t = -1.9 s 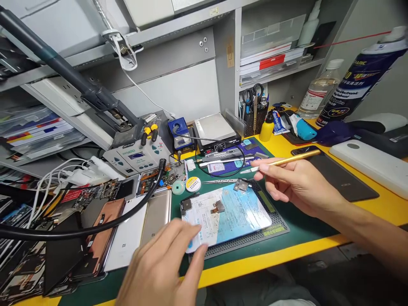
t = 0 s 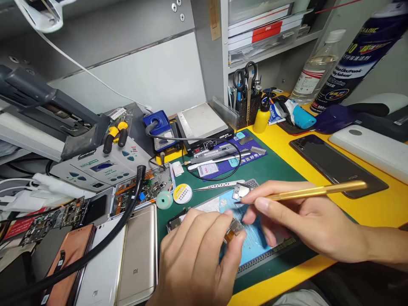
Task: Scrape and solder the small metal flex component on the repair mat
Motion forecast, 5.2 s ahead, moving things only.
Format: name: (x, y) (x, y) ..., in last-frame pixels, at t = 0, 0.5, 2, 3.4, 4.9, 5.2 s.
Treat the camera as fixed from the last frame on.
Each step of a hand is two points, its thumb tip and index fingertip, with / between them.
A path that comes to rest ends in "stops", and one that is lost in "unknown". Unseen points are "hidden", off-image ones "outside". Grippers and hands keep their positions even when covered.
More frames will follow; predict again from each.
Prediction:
gold-handled precision knife: (305, 194) (315, 221) (353, 255) (324, 232) (327, 241) (343, 196)
small metal flex component: (234, 229) (243, 226) (241, 221) (233, 222) stops
left hand: (231, 231)/(231, 216) (236, 228)/(237, 215) (231, 223)/(242, 214) (232, 225)/(230, 214) (231, 226)/(231, 216) (225, 227)/(231, 219)
right hand: (254, 203)/(242, 207) (247, 230)/(248, 236) (262, 228)/(255, 231) (262, 230)/(267, 233) (264, 229)/(263, 233) (267, 177)/(262, 172)

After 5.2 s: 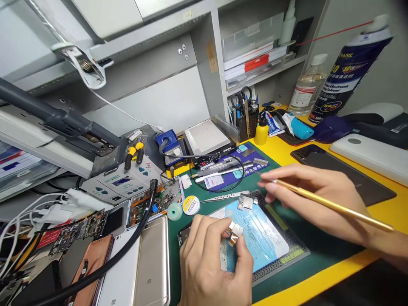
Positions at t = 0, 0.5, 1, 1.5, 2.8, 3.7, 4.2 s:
gold-handled precision knife: (324, 202) (278, 198) (324, 287) stops
small metal flex component: (235, 232) (233, 236) (231, 237) (228, 238) stops
gray soldering iron: (163, 146) (163, 146) (163, 146) (176, 120) (272, 170) (272, 177) (276, 179)
left hand: (230, 235)/(234, 227) (233, 248)/(236, 246) (225, 258)/(226, 253) (165, 259)/(176, 271) (217, 264)/(220, 253) (220, 247)/(226, 242) (219, 257)/(223, 242)
right hand: (266, 187)/(261, 183) (273, 181)/(252, 173) (165, 177)/(170, 170) (151, 126)/(157, 121) (252, 184)/(259, 195) (244, 203)/(248, 212) (252, 212)/(253, 214)

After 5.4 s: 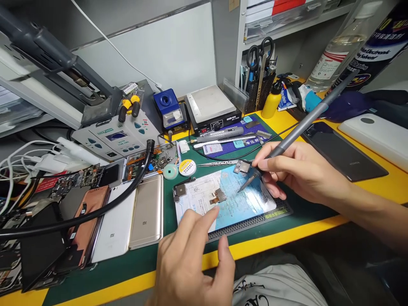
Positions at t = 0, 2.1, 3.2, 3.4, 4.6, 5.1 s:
gray soldering iron: (292, 138) (284, 144) (276, 142) (274, 141) (278, 144) (278, 141)
left hand: (215, 235)/(220, 209) (193, 267)/(197, 264) (216, 200)/(220, 190) (215, 200)/(220, 193) stops
right hand: (256, 166)/(257, 169) (242, 171)/(247, 175) (240, 172)/(243, 176) (238, 174)/(243, 178) stops

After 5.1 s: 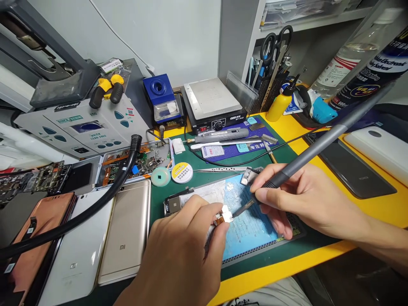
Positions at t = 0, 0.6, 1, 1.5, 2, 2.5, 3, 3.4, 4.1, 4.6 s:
gray soldering iron: (309, 154) (311, 152) (314, 150) (317, 149) (317, 149) (318, 151) (320, 150) (319, 150) (311, 148) (306, 148)
right hand: (250, 192)/(254, 195) (249, 200)/(253, 197) (252, 206)/(255, 198) (251, 202)/(254, 197) (252, 203)/(255, 198) (248, 198)/(255, 199) (248, 194)/(256, 199) (249, 201)/(255, 200) (251, 201)/(256, 199) (253, 203)/(261, 205)

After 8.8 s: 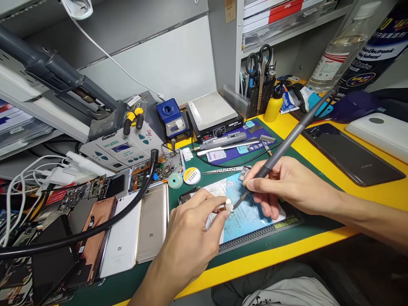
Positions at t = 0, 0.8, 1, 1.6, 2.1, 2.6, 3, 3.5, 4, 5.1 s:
gray soldering iron: (285, 145) (286, 145) (286, 146) (286, 147) (314, 170) (304, 200) (300, 218) (295, 219) stops
right hand: (243, 194)/(250, 191) (241, 191)/(250, 191) (240, 191)/(249, 191) (244, 185)/(251, 189) (261, 191)/(257, 194) (264, 205)/(262, 199) (272, 216)/(266, 217) (271, 215)/(268, 220) stops

